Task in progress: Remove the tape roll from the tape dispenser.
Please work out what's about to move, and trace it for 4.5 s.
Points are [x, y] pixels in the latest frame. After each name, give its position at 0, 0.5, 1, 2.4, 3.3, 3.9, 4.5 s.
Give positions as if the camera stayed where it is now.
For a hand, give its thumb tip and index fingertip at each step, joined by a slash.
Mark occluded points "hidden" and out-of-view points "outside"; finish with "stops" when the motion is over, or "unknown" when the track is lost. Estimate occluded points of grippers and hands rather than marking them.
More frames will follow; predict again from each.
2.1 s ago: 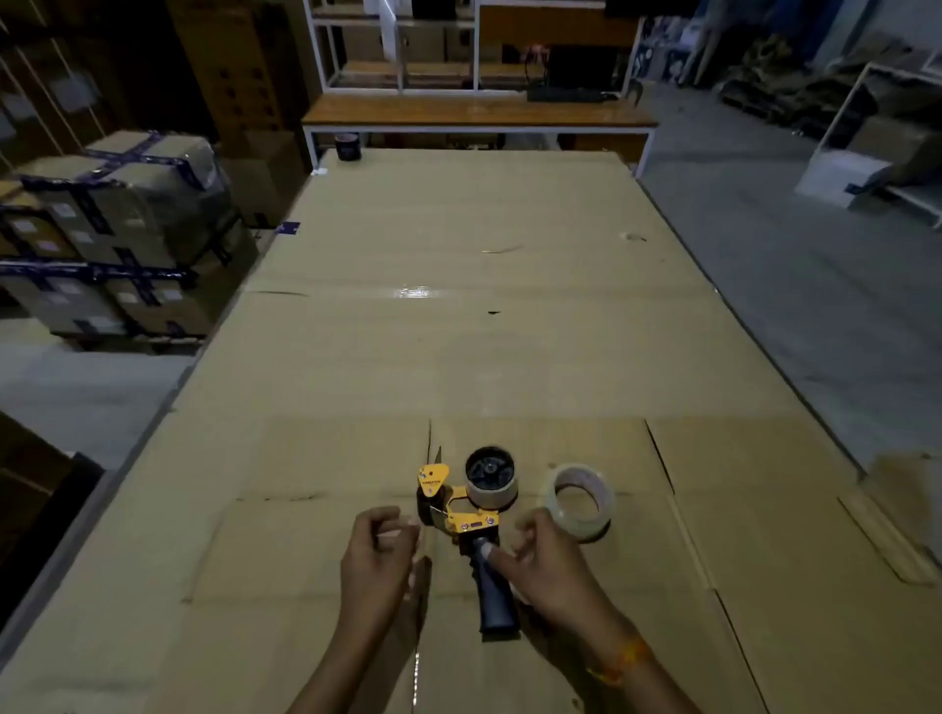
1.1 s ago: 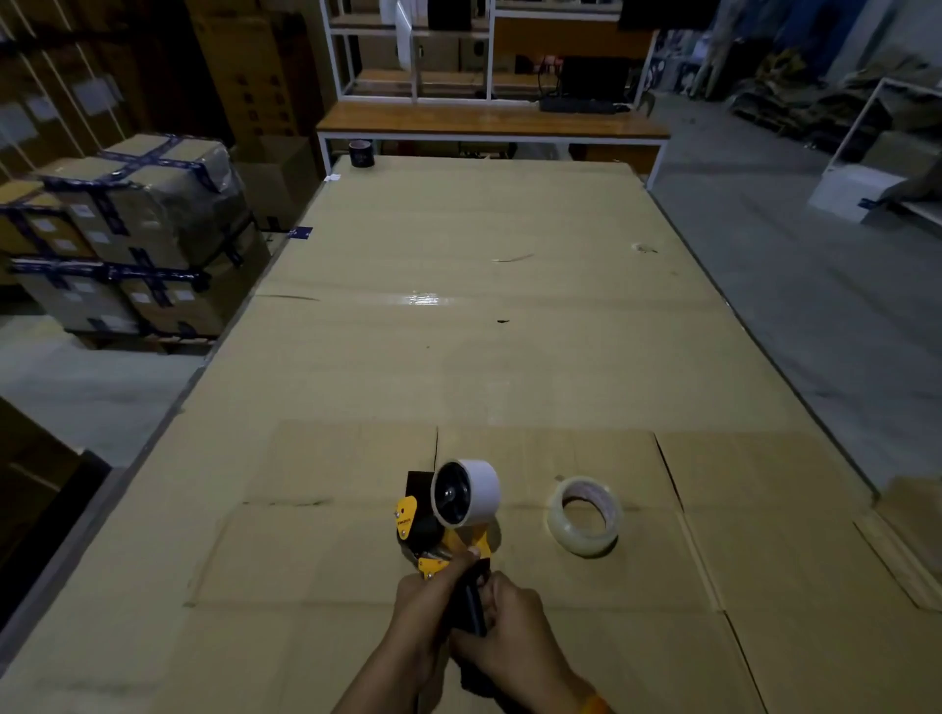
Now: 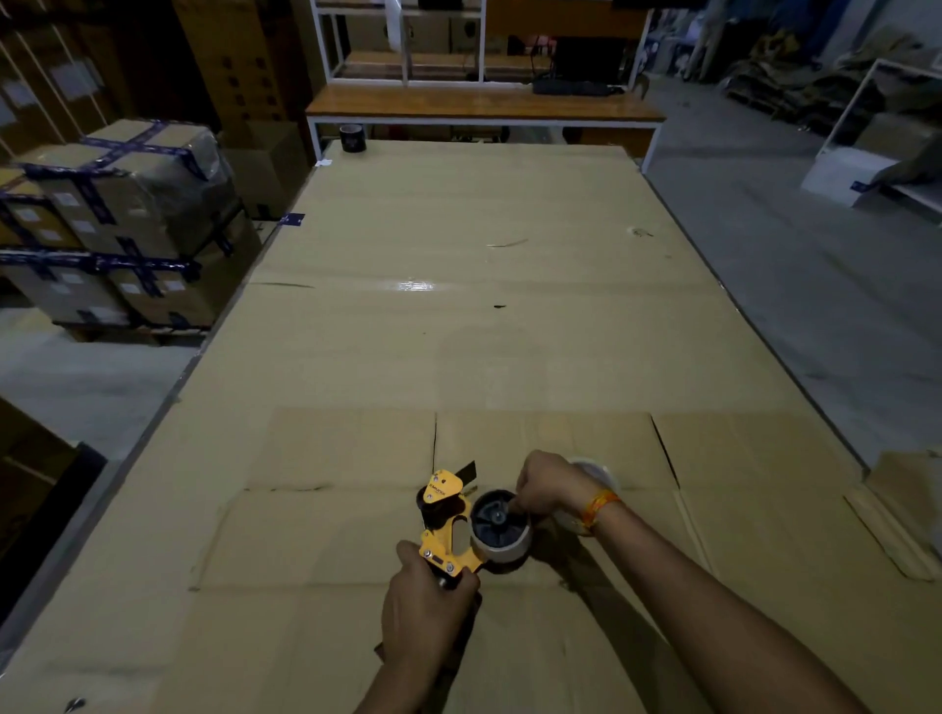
yellow and black tape dispenser: [455, 542] [445, 523] [443, 521] [434, 500] [427, 500] [427, 504] [444, 512]
empty tape roll core: [502, 527] [491, 504] [491, 506] [478, 464] [473, 467] [473, 471] [494, 492]
left hand: [468, 568]/[431, 567] [456, 546]/[419, 536] [453, 539]/[420, 535] [454, 523]/[419, 525] [445, 521]/[409, 526] [447, 524]/[410, 530] [453, 538]/[418, 526]
right hand: [508, 508]/[522, 506] [501, 489]/[509, 486] [501, 489]/[507, 485] [464, 481]/[471, 486] [486, 467]/[498, 460] [489, 482]/[499, 493] [491, 471]/[494, 456]

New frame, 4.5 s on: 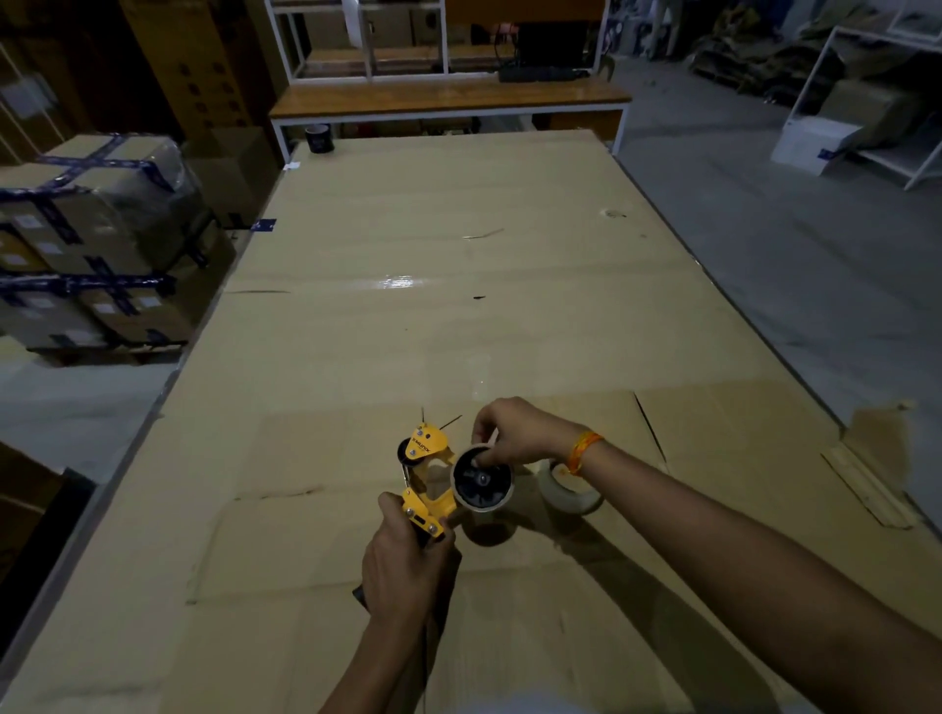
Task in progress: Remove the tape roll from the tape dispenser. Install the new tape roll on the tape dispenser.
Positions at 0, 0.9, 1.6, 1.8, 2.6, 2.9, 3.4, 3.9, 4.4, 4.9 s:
yellow and black tape dispenser: [436, 504] [424, 502] [439, 494] [441, 497] [441, 499] [440, 511] [441, 501] [436, 500] [412, 495] [416, 496]
empty tape roll core: [483, 480] [472, 481] [481, 480] [480, 479] [477, 472] [485, 486] [491, 481] [483, 477] [608, 399] [676, 484]
left hand: [446, 528]/[410, 519] [445, 520]/[405, 523] [456, 510]/[418, 502] [459, 514]/[420, 501] [462, 517]/[422, 508] [452, 536]/[413, 514] [450, 528]/[416, 508] [453, 523]/[416, 507] [438, 509]/[418, 528] [445, 508]/[444, 527]
right hand: [478, 459]/[481, 444] [471, 453]/[475, 442] [483, 512]/[451, 454] [481, 508]/[460, 450] [472, 499]/[463, 445] [474, 489]/[487, 463] [511, 478]/[513, 458] [503, 461]/[507, 450] [611, 408]/[616, 418] [679, 479]/[705, 492]

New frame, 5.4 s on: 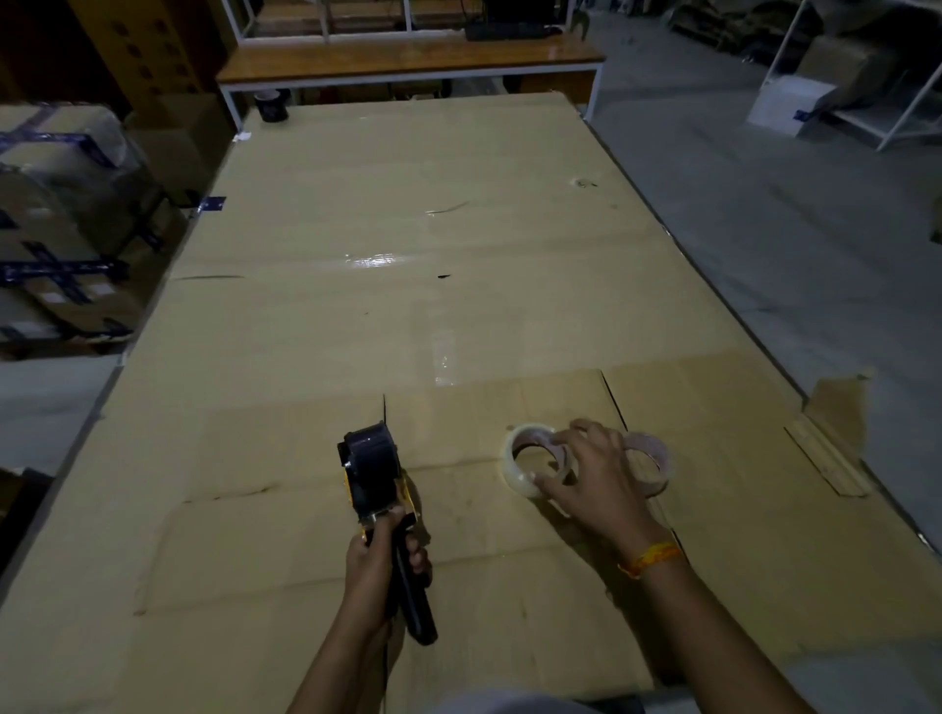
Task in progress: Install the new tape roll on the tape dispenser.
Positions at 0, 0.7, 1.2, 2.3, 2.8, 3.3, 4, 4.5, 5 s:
yellow and black tape dispenser: [380, 501] [405, 508] [412, 526] [404, 527] stops
full clear tape roll: [534, 459] [522, 459] [482, 464] [412, 481] [427, 490] [415, 486] [418, 488] [413, 500] [421, 509]
left hand: [406, 511]/[411, 532] [433, 516]/[436, 539] [437, 552]/[391, 551] stops
right hand: [536, 479]/[553, 446] [497, 489]/[553, 410] [475, 501]/[529, 403] [416, 516]/[454, 434] [461, 459]/[478, 480] [416, 520]/[447, 468] [409, 514]/[451, 449] [425, 529]/[460, 435] [461, 540]/[450, 442]

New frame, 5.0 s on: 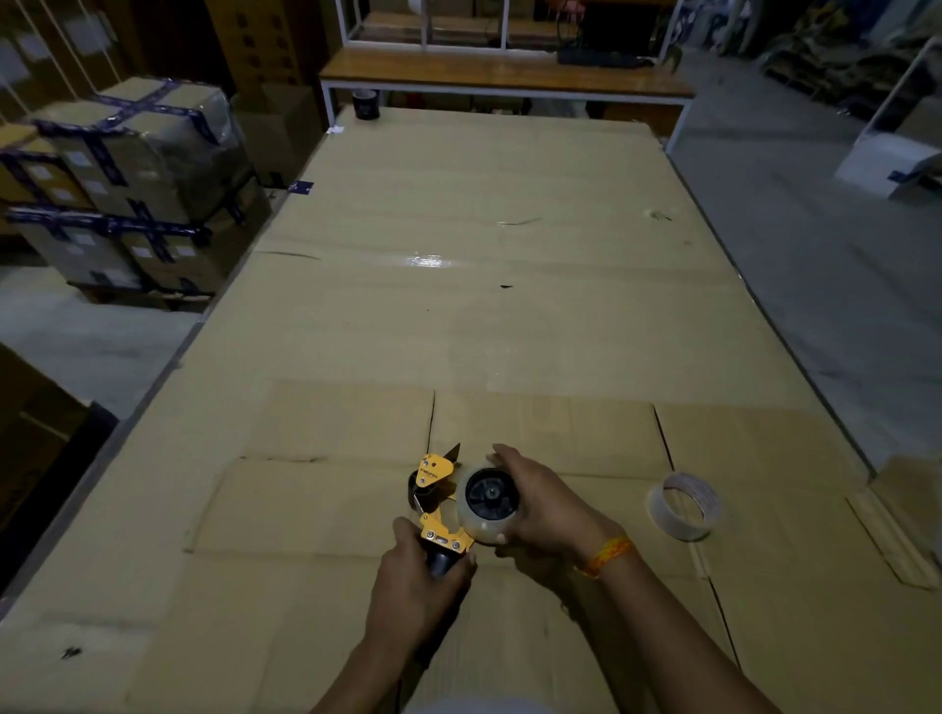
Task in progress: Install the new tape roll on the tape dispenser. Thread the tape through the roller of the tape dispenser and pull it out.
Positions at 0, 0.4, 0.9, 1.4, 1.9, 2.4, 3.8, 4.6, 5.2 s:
yellow and black tape dispenser: [443, 526] [436, 519] [427, 531] [440, 529] [436, 531] [436, 533] [458, 481] [466, 490] [461, 477]
full clear tape roll: [490, 501] [496, 488] [494, 496] [481, 500] [475, 508] hidden [453, 466] [463, 474] [460, 462]
left hand: [474, 555]/[430, 543] [458, 575]/[425, 579] [450, 578]/[420, 617] [450, 580]/[423, 608] [447, 580]/[428, 603] [452, 584]/[432, 616] [466, 545]/[456, 537] [468, 554]/[462, 559] [465, 544]/[451, 550]
right hand: [494, 544]/[496, 447] [410, 540]/[431, 493] [416, 543]/[399, 510] [471, 535]/[474, 461] [449, 503]/[452, 466] [433, 508]/[438, 503] [467, 465]/[472, 457] [482, 471]/[481, 466] [469, 437]/[472, 430]

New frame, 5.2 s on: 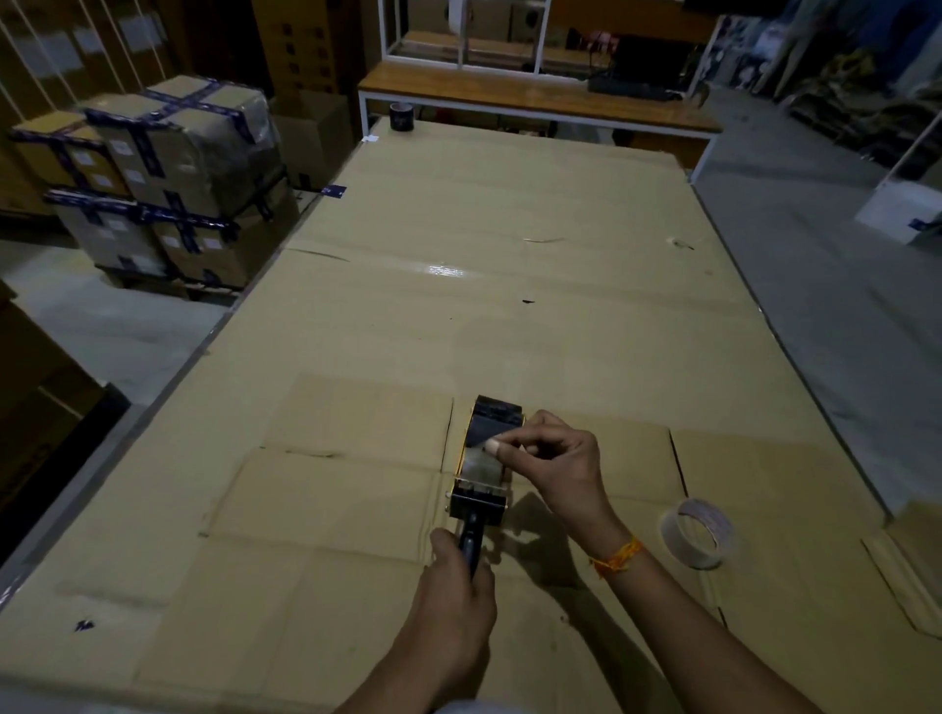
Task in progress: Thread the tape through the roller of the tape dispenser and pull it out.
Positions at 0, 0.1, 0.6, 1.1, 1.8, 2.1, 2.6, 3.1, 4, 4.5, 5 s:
yellow and black tape dispenser: [483, 483] [484, 483] [487, 521] [490, 522] [489, 506] [491, 504] [490, 514] [486, 514] [480, 558] [479, 570] [481, 569]
full clear tape roll: [483, 468] [483, 469] [484, 512] [493, 506] [490, 494] [489, 489] [490, 500] [485, 500] [477, 538] [475, 553] [477, 549]
left hand: [483, 551]/[469, 555] [486, 550]/[472, 554] [491, 553]/[468, 582] [490, 486]/[476, 459] [480, 462]/[465, 457] [470, 471]/[467, 465] [468, 472]/[470, 465] [466, 467]/[463, 469] [466, 475]/[454, 484] [461, 475]/[446, 476] [464, 486]/[458, 484]
right hand: [495, 444]/[498, 438] [496, 447]/[500, 438] [491, 490]/[496, 486] [495, 477]/[503, 467] [486, 458]/[495, 451] [488, 463]/[495, 456] [498, 469]/[503, 462] [491, 471]/[497, 469] [488, 478]/[499, 486] [482, 473]/[497, 478] [475, 482]/[473, 470]

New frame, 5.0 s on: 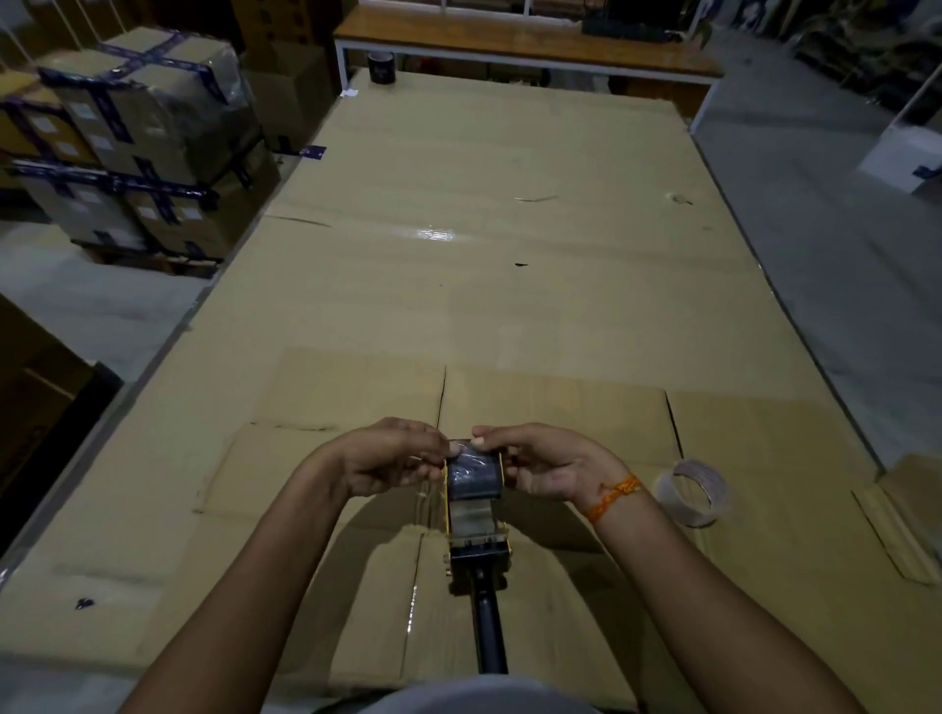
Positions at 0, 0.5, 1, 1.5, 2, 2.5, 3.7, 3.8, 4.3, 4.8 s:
full clear tape roll: [473, 518] [475, 520] [473, 520] [475, 520] [479, 518] [482, 520] [489, 516] [489, 514] [481, 509] [474, 497]
left hand: [458, 456]/[452, 454] [463, 458]/[448, 454] [457, 452]/[441, 448] [439, 423]/[446, 427] [426, 513]/[444, 545] [458, 534]/[446, 520] [474, 483]/[472, 484] [470, 479]/[468, 480] [462, 470]/[462, 470] [452, 458]/[449, 464]
right hand: [469, 452]/[466, 440] [475, 422]/[477, 440] [472, 445]/[475, 446] [477, 449]/[483, 449] [493, 427]/[495, 436] [518, 436]/[504, 438] [524, 439]/[510, 436] [525, 445]/[510, 435] [479, 538]/[505, 432] [475, 515]/[496, 432]

